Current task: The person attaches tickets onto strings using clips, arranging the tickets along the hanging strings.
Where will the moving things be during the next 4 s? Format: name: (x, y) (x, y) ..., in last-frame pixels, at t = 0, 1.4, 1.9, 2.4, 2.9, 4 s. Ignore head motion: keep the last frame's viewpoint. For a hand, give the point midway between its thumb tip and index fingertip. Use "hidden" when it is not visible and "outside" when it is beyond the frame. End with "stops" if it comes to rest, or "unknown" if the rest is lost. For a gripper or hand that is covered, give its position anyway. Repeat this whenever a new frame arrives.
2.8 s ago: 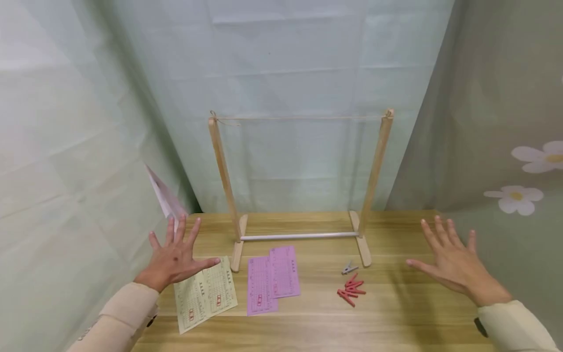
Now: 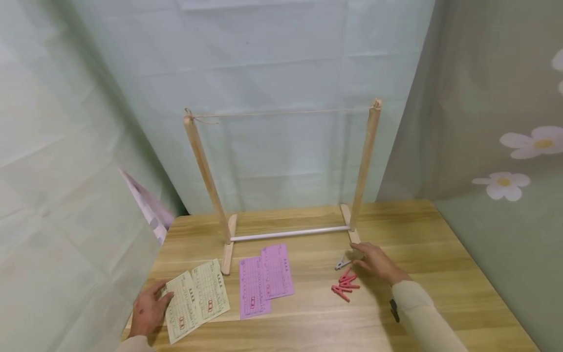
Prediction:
yellow paper ticket: (181, 307) (178, 305) (179, 306) (177, 307) (177, 302) (184, 269)
gray clip: (342, 263) (341, 262) (344, 259) (346, 259) (348, 251) (355, 222)
left hand: (156, 289) (148, 292) (152, 292) (153, 290) (151, 285) (157, 254)
right hand: (343, 254) (337, 259) (341, 258) (343, 258) (346, 246) (350, 216)

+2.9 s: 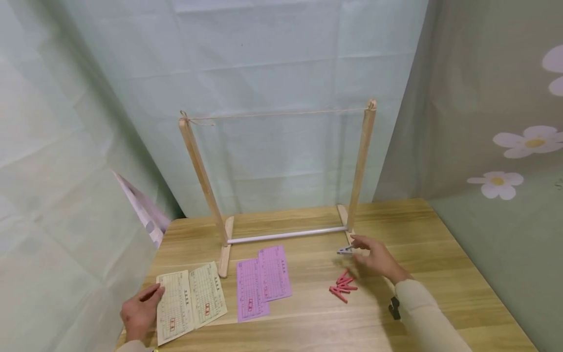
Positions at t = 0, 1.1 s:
yellow paper ticket: (174, 306) (181, 272)
gray clip: (346, 251) (352, 223)
left hand: (147, 289) (154, 258)
right hand: (343, 247) (347, 217)

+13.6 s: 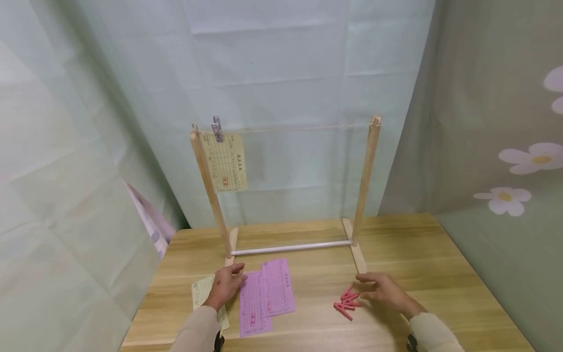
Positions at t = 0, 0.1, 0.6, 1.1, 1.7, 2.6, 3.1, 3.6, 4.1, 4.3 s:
purple paper ticket: (253, 304) (253, 304) (253, 304) (253, 303) (255, 302) (252, 280) (253, 252) (255, 237) (257, 224) (259, 218)
red clip: (349, 295) (349, 295) (349, 295) (348, 292) (350, 291) (351, 262) (347, 242) (344, 227) (334, 205) (330, 194)
left hand: (235, 272) (235, 272) (236, 272) (238, 275) (236, 274) (230, 255) (230, 236) (231, 219) (233, 205) (234, 197)
right hand: (349, 288) (348, 290) (345, 291) (345, 294) (347, 290) (345, 257) (340, 237) (336, 221) (327, 200) (322, 190)

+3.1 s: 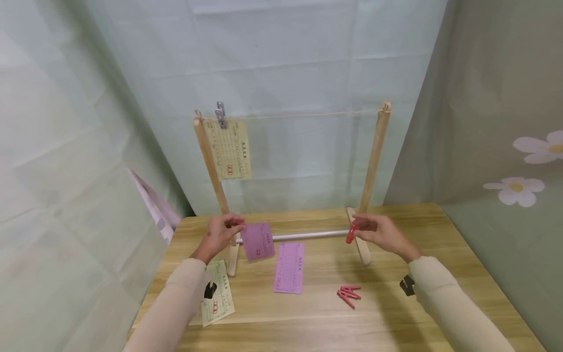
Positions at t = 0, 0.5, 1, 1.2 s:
purple paper ticket: (258, 242) (260, 227) (262, 214) (263, 207)
red clip: (352, 233) (349, 218) (340, 195) (336, 184)
left hand: (235, 225) (235, 209) (237, 194) (239, 187)
right hand: (345, 227) (341, 211) (332, 190) (328, 180)

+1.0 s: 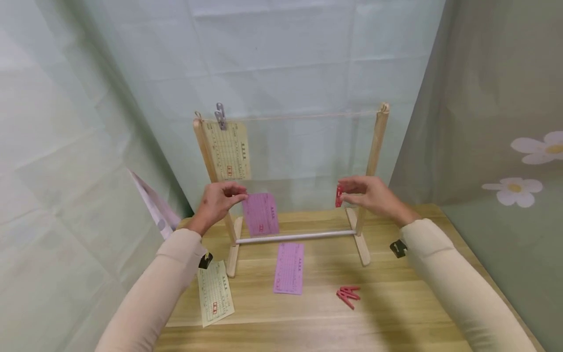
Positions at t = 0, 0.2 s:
red clip: (339, 196) (335, 184)
right hand: (331, 191) (327, 180)

